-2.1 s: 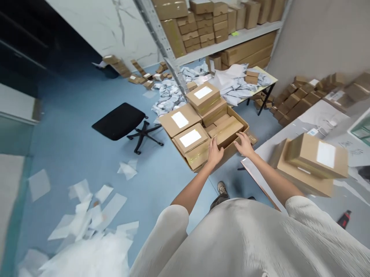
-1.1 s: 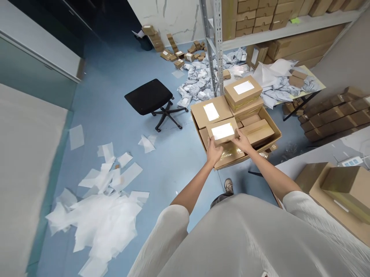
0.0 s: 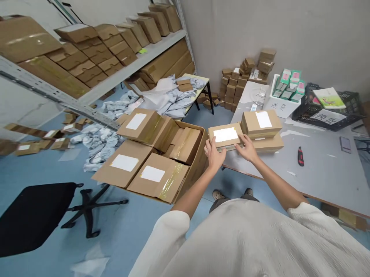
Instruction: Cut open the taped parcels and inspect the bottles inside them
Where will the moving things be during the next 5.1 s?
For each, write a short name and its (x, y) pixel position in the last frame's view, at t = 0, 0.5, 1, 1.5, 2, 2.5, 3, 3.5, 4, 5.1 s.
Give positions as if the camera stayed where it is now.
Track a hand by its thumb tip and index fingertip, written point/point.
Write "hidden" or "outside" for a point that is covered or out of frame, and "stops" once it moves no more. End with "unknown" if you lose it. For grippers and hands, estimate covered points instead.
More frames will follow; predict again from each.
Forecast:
small taped cardboard box with white label: (225, 137) (248, 149) (257, 156) (277, 163) (282, 160) stops
medium cardboard box with white label: (261, 123) (261, 123) (261, 123) (261, 123) (261, 123) (261, 123) (261, 123) (261, 123) (256, 117) (248, 118)
large cardboard box with white label: (263, 140) (263, 140) (263, 140) (263, 140) (263, 140) (263, 140) (259, 139) (257, 139) (253, 132) (245, 132)
left hand: (223, 149)/(216, 137) (241, 159)/(233, 148) (249, 166)/(241, 155) (269, 174)/(265, 160) (279, 175)/(273, 161) (276, 170)/(270, 157) (254, 153)/(253, 146) (241, 139)/(244, 136) (240, 142)/(244, 138) (231, 132)/(230, 127)
right hand: (235, 144)/(236, 134) (256, 154)/(255, 144) (265, 161)/(264, 150) (284, 169)/(284, 162) (288, 162)/(287, 158) (287, 161)/(285, 157) (271, 153)/(268, 146) (266, 152)/(267, 145) (267, 138)/(268, 131) (262, 130)/(263, 128)

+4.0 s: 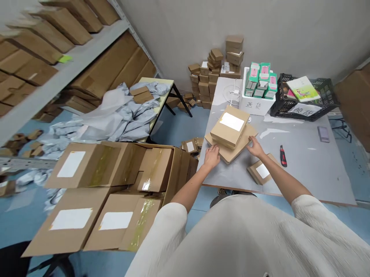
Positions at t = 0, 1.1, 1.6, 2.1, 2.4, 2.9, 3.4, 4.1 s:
medium cardboard box with white label: (230, 126) (222, 128) (215, 128) (223, 128) (242, 126) (252, 136) (249, 136) (244, 133)
large cardboard box with white label: (231, 142) (222, 142) (218, 141) (215, 135) stops
left hand: (218, 157)/(221, 151) (206, 146)/(204, 139) (199, 143)/(200, 140) unknown
right hand: (246, 146)/(247, 136) (239, 140)/(241, 135) (234, 131)/(233, 129) (233, 135)/(234, 129) (250, 137)/(252, 129) (256, 146)/(259, 134) (253, 147)/(254, 136) (254, 145)/(253, 139)

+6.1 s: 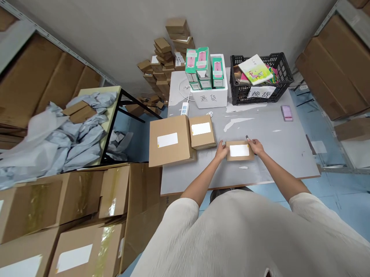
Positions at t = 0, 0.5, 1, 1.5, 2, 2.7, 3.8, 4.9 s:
small taped cardboard box with white label: (239, 151) (238, 149) (237, 148) (237, 145) (238, 150) (239, 145) (239, 144) (232, 147)
red and black utility knife: (249, 141) (249, 140) (249, 140) (250, 142) (251, 143) (255, 148) (256, 148) (251, 142)
left hand: (229, 148)/(223, 138) (227, 150)/(224, 146) (228, 147)/(227, 144) (228, 149)/(223, 140) (228, 157)/(223, 147) (229, 149)/(224, 139) (232, 155)/(228, 143) (241, 152)/(244, 145)
right hand: (248, 140)/(250, 141) (251, 145)/(251, 144) (250, 145)/(249, 142) (251, 141)/(251, 139) (250, 147)/(249, 147) (253, 141)/(253, 138) (251, 151)/(254, 140) (248, 152)/(245, 142)

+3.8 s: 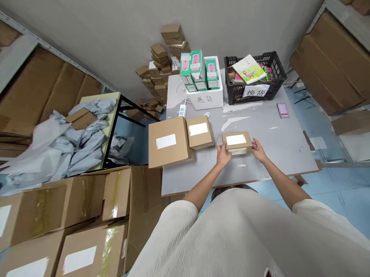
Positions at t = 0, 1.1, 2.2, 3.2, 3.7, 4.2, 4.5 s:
small taped cardboard box with white label: (237, 142) (229, 146) (230, 142) (234, 145) (236, 147) stops
red and black utility knife: (253, 145) (247, 140) (246, 139) (248, 140) (248, 141) (249, 139) (252, 142)
left hand: (230, 154)/(226, 142) (239, 150)/(241, 143) (239, 150)/(240, 140) (232, 155)/(231, 146) (230, 157)/(228, 146) unknown
right hand: (249, 149)/(252, 138) (245, 149)/(242, 140) (242, 144)/(239, 139) unknown

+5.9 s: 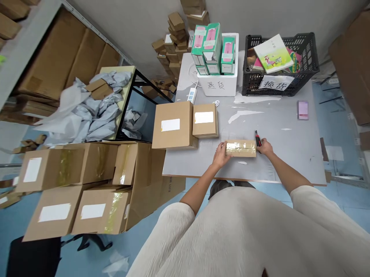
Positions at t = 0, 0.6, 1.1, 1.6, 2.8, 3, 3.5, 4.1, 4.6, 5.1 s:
small taped cardboard box with white label: (240, 148) (241, 149) (239, 148) (238, 148) (239, 148) (240, 148) (241, 148) (241, 148) (240, 147) (229, 149)
red and black utility knife: (258, 140) (250, 139) (242, 148) (240, 147) (239, 146) (243, 146) (254, 147) (264, 147) (270, 146) (259, 149)
left hand: (232, 156)/(227, 141) (230, 154)/(229, 141) (229, 150)/(229, 140) (229, 151)/(229, 140) (229, 151)/(229, 141) (229, 151)/(229, 141) (228, 151)/(228, 141) (228, 151)/(228, 142) (242, 157)/(247, 149) (232, 156)/(235, 150)
right hand: (257, 148)/(260, 141) (252, 145)/(251, 145) (242, 150)/(240, 148) (240, 149)/(239, 148) (240, 147)/(241, 148) (244, 148)/(245, 148) (256, 148)/(255, 148) (267, 148)/(267, 150) (274, 149)/(271, 148) (262, 151)/(259, 150)

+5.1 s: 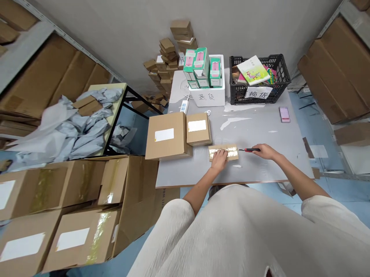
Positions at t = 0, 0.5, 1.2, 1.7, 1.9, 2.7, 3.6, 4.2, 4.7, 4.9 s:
red and black utility knife: (251, 150) (241, 150) (238, 149) (242, 154) (241, 154) (244, 153) (242, 158) (250, 147) (237, 145) (236, 147)
left hand: (227, 160)/(229, 154) (222, 162)/(223, 155) (221, 163)/(223, 156) (221, 164)/(223, 156) (221, 163)/(223, 156) (222, 161)/(224, 155) (223, 154)/(226, 147) (224, 154)/(226, 147) (232, 163)/(234, 152) (227, 164)/(228, 152)
right hand: (253, 151)/(250, 151) (242, 151)/(241, 151) (242, 150)/(241, 150) (242, 157)/(245, 156) (240, 158)/(243, 159) (243, 156)/(246, 158) (242, 160)/(238, 155) (250, 151)/(249, 144) (237, 149)/(237, 146) (236, 151)/(236, 148)

